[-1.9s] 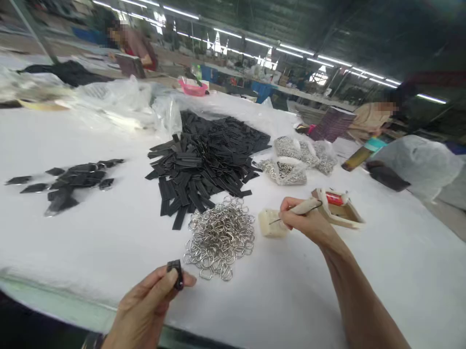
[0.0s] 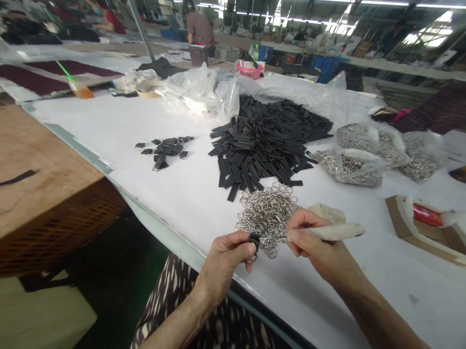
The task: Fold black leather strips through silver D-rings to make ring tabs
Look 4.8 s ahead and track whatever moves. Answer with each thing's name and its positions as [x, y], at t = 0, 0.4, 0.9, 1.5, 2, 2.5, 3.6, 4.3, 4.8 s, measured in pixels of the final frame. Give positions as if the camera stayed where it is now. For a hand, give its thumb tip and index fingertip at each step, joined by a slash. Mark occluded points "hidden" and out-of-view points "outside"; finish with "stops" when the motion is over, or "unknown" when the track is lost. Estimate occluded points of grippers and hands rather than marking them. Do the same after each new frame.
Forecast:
white-handled needle tool: [328, 233] [318, 233] [360, 216] [347, 231] [336, 226] [332, 226] [293, 248] [299, 242] [299, 244]
folded black leather tab with D-ring: [253, 243] [257, 247] [252, 254] [237, 244] [157, 162] stops
black leather strip: hidden hidden hidden hidden hidden [233, 189] [243, 233] [264, 246] [266, 245]
left hand: [256, 245]/[259, 253] [259, 249]/[260, 258] [255, 253]/[257, 262] [241, 241]/[240, 247] [174, 161]/[173, 159] [239, 174]/[234, 172] [246, 237]/[252, 229] [266, 249]/[278, 249] [264, 246]/[275, 247]
right hand: [288, 234]/[294, 240] [283, 239]/[288, 245] [316, 215]/[325, 227] [301, 225]/[307, 234] [300, 217]/[300, 211] [299, 215]/[297, 213] [273, 231]/[267, 228] [278, 228]/[277, 230] [276, 232]/[276, 238]

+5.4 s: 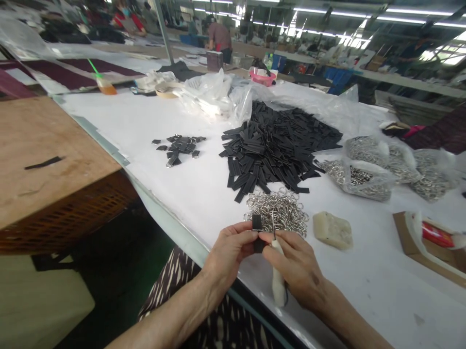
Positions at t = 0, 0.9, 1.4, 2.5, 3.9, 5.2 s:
white-handled needle tool: [278, 271] [293, 257] [294, 248] [296, 250] [291, 252] [384, 220]
black leather strip: [257, 229] [261, 233] [264, 236] [267, 238] [265, 237] [266, 232]
silver D-ring: [258, 230] [266, 237] [266, 242] hidden hidden [268, 242]
left hand: [262, 235]/[262, 228] [262, 234]/[268, 239] [270, 242]/[272, 241] [272, 244]/[275, 252] [273, 242]/[275, 247] [275, 237]/[271, 238]
right hand: [273, 253]/[264, 260] [272, 242]/[278, 243] [273, 242]/[280, 241] [274, 239]/[280, 238] [273, 239]/[277, 240] [357, 219]/[359, 227]

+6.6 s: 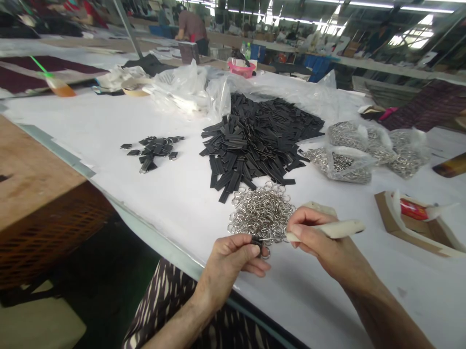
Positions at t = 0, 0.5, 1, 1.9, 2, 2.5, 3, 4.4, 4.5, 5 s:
white-handled needle tool: [329, 231] [322, 230] [319, 225] [347, 228] [351, 229] [349, 231] [348, 230] [332, 224] [332, 223] [317, 232]
black leather strip: [257, 244] [258, 245] [265, 256] [247, 243] [247, 241] [240, 235] [237, 233] [144, 169] stops
silver D-ring: [264, 253] [265, 254] hidden hidden hidden hidden hidden [137, 174] stops
black leather strip: hidden hidden hidden hidden hidden hidden hidden [224, 195] [224, 195] [229, 184]
left hand: [262, 245]/[265, 250] [263, 248]/[269, 255] [267, 259]/[271, 271] [249, 245]/[254, 259] [246, 243]/[251, 255] [240, 236]/[245, 239] [238, 235]/[241, 239] [176, 169]/[174, 166] [194, 176]/[193, 173] [229, 189]/[234, 186]
right hand: [291, 228]/[294, 241] [287, 230]/[291, 243] [285, 229]/[292, 240] [303, 220]/[309, 230] [304, 220]/[308, 229] [302, 222]/[306, 228] [304, 221]/[307, 228] [299, 213]/[299, 207] [298, 213]/[298, 207] [290, 223]/[288, 214]

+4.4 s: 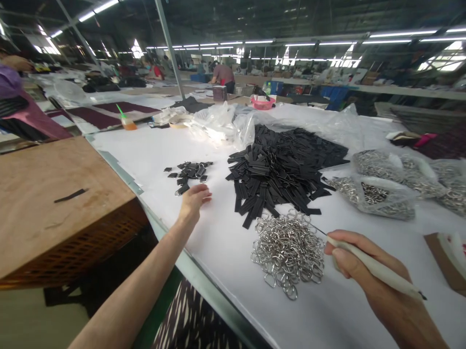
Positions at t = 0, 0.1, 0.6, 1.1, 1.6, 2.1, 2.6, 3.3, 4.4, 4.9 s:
white-handled needle tool: [375, 267] [374, 265] [357, 273] [327, 291] [289, 279] [315, 267] [318, 279] [340, 278] [330, 284] [333, 282]
black leather strip: [250, 218] [250, 218] [255, 207] [235, 233] [248, 256] [265, 272] [279, 286] [280, 283] [289, 287] [281, 289]
silver D-ring: hidden hidden hidden hidden hidden [285, 261] [289, 278] [296, 272] [299, 280] [295, 275]
left hand: [210, 190]/[209, 187] [224, 197]/[224, 195] [255, 212]/[260, 210] [239, 229]/[235, 229] [252, 256]/[250, 253] [268, 274]/[272, 272] [280, 289]/[290, 291] [281, 292]/[285, 285] [293, 297]/[302, 304] [284, 288]/[303, 300]
right hand: [334, 249]/[332, 241] [333, 249]/[330, 241] [324, 258]/[319, 247] [296, 278]/[292, 272] [287, 269]/[278, 268] [294, 261]/[297, 258] [297, 269]/[300, 270] [305, 267]/[309, 264] [303, 272]/[304, 273] [305, 270]/[306, 270]

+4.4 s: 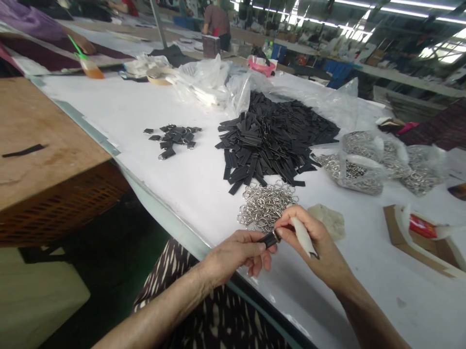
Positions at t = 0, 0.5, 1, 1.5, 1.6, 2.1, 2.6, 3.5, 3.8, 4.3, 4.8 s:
white-handled needle tool: [303, 237] [306, 235] [308, 235] [303, 237] [301, 238] [297, 237] [276, 265] [277, 255] [284, 250] [282, 249] [280, 248]
black leather strip: [267, 240] [260, 242] [260, 237] [261, 241] [262, 242] [273, 246] [252, 230] [249, 228] [254, 225] [256, 229] [256, 231]
silver D-ring: [277, 235] [274, 231] [276, 228] [275, 231] [275, 231] [267, 249] [252, 226] [255, 233] [260, 229] [259, 234] hidden
left hand: [270, 248]/[276, 254] [263, 241]/[278, 250] [262, 240]/[263, 235] [263, 243]/[270, 245] [264, 244]/[271, 247] [268, 249]/[271, 233] [252, 234]/[251, 220] [253, 229]/[251, 227] [262, 236]/[265, 228] [263, 236]/[274, 235] [263, 236]/[273, 239]
right hand: [281, 229]/[282, 229] [283, 227]/[284, 227] [285, 227]/[286, 226] [281, 227]/[282, 227] [280, 229]/[280, 229] [279, 236]/[279, 236] [266, 247]/[260, 250] [263, 241]/[259, 236] [267, 237]/[266, 232] [264, 235]/[266, 233] [265, 238]/[263, 232]

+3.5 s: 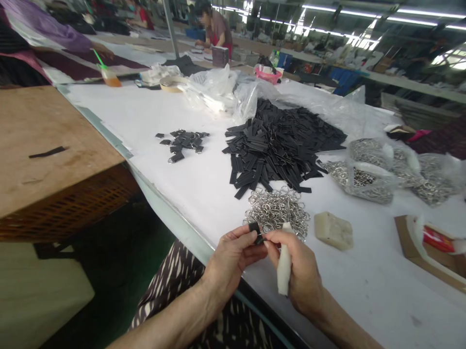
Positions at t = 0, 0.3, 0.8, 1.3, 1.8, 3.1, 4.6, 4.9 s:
white-handled needle tool: [284, 262] [291, 256] [289, 255] [287, 254] [295, 251] [291, 250] [395, 226] [390, 219]
black leather strip: [256, 233] [261, 230] [263, 234] [263, 236] [267, 237] [263, 238] [258, 229] [262, 227]
left hand: [260, 234]/[258, 232] [269, 241]/[272, 234] [270, 241]/[281, 241] [270, 241]/[280, 245] [275, 246]/[278, 239] [268, 244]/[273, 250] [269, 231]/[267, 237] [273, 233]/[268, 234]
right hand: [270, 247]/[266, 241] [274, 242]/[273, 237] [271, 241]/[273, 239] [271, 243]/[269, 237] [276, 241]/[279, 236] [272, 242]/[277, 239] [360, 220]/[361, 230] [357, 216]/[360, 226]

